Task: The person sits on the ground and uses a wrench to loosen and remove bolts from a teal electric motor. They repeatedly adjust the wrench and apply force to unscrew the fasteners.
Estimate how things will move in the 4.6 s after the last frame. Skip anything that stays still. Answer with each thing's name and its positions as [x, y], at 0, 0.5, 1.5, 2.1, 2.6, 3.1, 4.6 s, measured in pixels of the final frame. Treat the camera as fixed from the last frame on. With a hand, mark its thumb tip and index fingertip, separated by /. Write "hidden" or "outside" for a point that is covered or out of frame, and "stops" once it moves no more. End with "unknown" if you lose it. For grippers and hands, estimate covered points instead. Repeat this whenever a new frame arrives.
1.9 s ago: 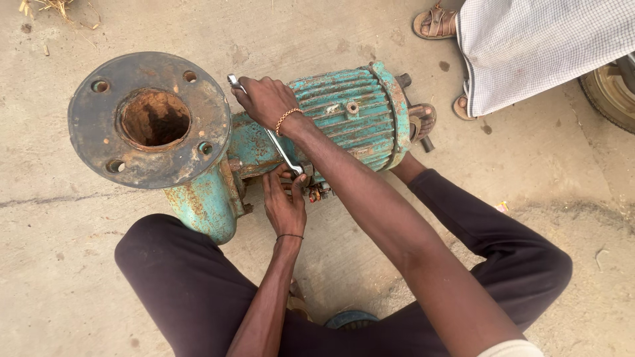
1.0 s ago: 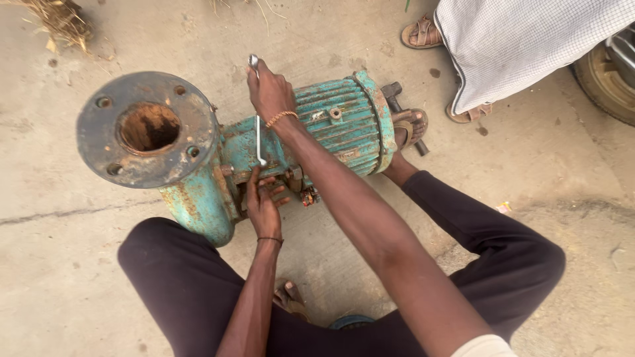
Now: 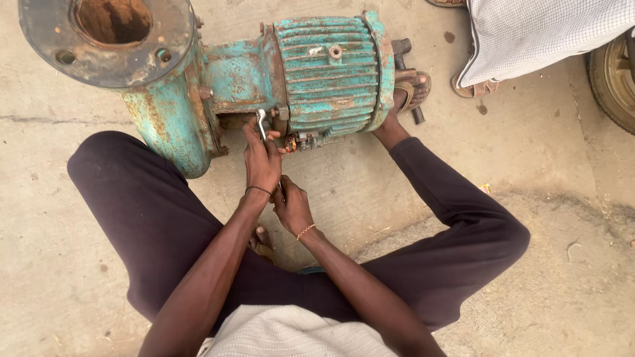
silver double-ended ring wrench: [270, 154] [271, 143] [262, 99] [375, 211] [618, 286] [600, 295] [275, 142]
left hand: [271, 135]/[261, 118] [266, 141]/[262, 114] [300, 247]/[338, 204] outside/[504, 349] outside [403, 355]/[439, 304] [269, 153]/[266, 121]
right hand: [276, 186]/[274, 184] [257, 169]/[267, 154] [261, 90]/[249, 94] [378, 223]/[358, 210] [553, 318]/[537, 286] [554, 284]/[556, 266] [249, 181]/[252, 171]

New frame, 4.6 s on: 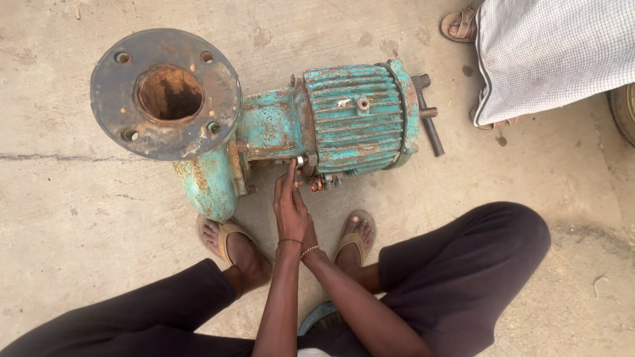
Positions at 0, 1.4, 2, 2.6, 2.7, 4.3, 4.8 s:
silver double-ended ring wrench: [299, 178] [290, 99] [270, 108] [419, 118] [423, 106] [370, 109] [366, 119]
rusty bolt: [303, 161] [306, 151] [302, 150] [299, 149] [297, 149] hidden hidden
left hand: [293, 191]/[292, 161] [295, 170]/[291, 155] [289, 170]/[292, 162] [300, 146]/[301, 155] [298, 146]/[300, 157] unknown
right hand: [273, 215]/[275, 205] [270, 81]/[289, 106] [260, 78]/[268, 105] [418, 102]/[411, 130] [420, 98]/[411, 123] [374, 90]/[372, 110] [374, 93]/[374, 96]

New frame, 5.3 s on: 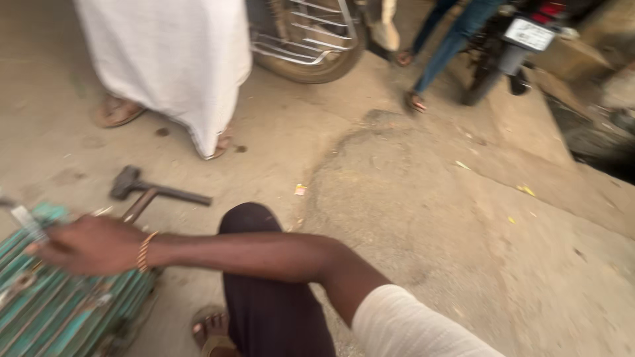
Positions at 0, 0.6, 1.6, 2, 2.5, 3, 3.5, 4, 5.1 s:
silver double-ended ring wrench: [50, 245] [72, 225] [69, 234] [68, 239] [69, 240] [85, 245] [91, 252] [85, 249] [75, 238]
left hand: [45, 336]/[54, 352] outside outside outside outside outside outside outside outside
right hand: [38, 258]/[63, 254] [55, 234]/[80, 243] [50, 246]/[75, 254] [52, 248]/[76, 256] [48, 250]/[74, 257] [57, 246]/[82, 250] stops

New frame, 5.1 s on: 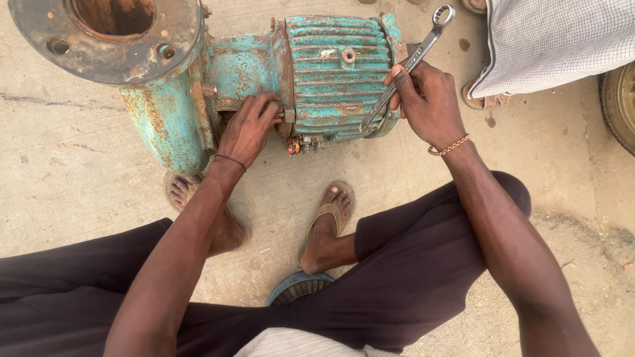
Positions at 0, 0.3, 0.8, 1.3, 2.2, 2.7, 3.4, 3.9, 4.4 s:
silver double-ended ring wrench: [405, 69] [404, 71] [409, 70] [410, 68] [356, 40] outside outside outside outside
rusty bolt: [279, 115] [278, 115] [278, 114] [274, 112] [290, 183] stops
left hand: [272, 122]/[275, 105] [279, 127]/[275, 103] [272, 121]/[274, 109] [263, 121]/[264, 108] [289, 151]/[288, 145] [266, 64]/[258, 23] [265, 64]/[271, 31] [266, 59]/[271, 28] [268, 59]/[270, 26]
right hand: [393, 65]/[389, 83] [393, 66]/[388, 83] [395, 67]/[390, 83] [396, 65]/[391, 81] [347, 37]/[346, 39] outside outside outside outside

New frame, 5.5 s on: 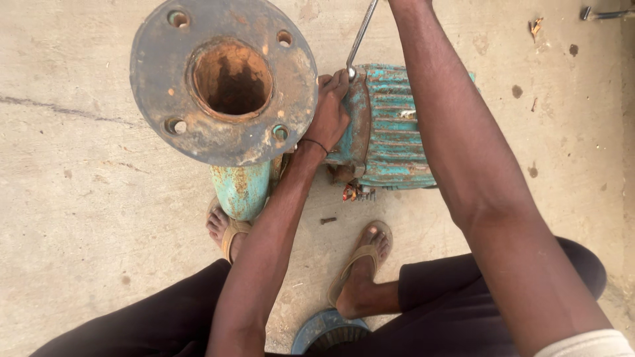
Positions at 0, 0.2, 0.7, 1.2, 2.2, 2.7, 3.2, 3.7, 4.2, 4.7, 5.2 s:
silver double-ended ring wrench: [365, 25] [360, 19] [336, 56] [332, 54] [370, 62] [331, 33] [358, 3] [378, 51] [334, 56] hidden hidden
left hand: [335, 101]/[345, 73] [335, 107]/[346, 74] [342, 106]/[342, 80] [328, 91]/[332, 73] [331, 104]/[337, 71] [331, 103]/[329, 73] [325, 97]/[318, 56] [336, 105]/[339, 69] [331, 99]/[321, 53] [350, 78]/[346, 74] [343, 72]/[341, 75]
right hand: outside/[354, 1] outside [318, 63]/[326, 75] [315, 46]/[320, 59] [356, 71]/[364, 63] [322, 26]/[329, 56] outside/[349, 5] [354, 69]/[360, 61] [329, 53]/[334, 68] outside outside

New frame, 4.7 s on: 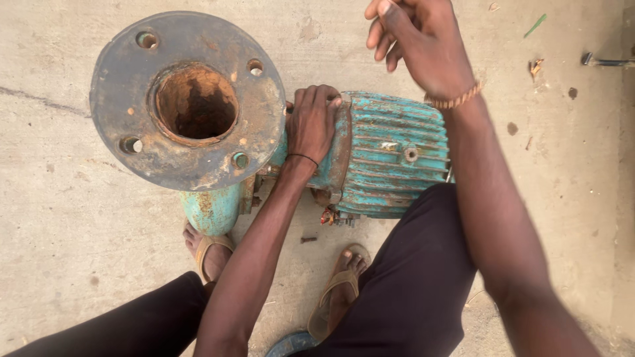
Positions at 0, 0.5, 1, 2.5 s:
right hand: [380, 10]/[367, 22] [376, 22]/[367, 27] [332, 48]/[331, 51] [355, 72]/[354, 74]

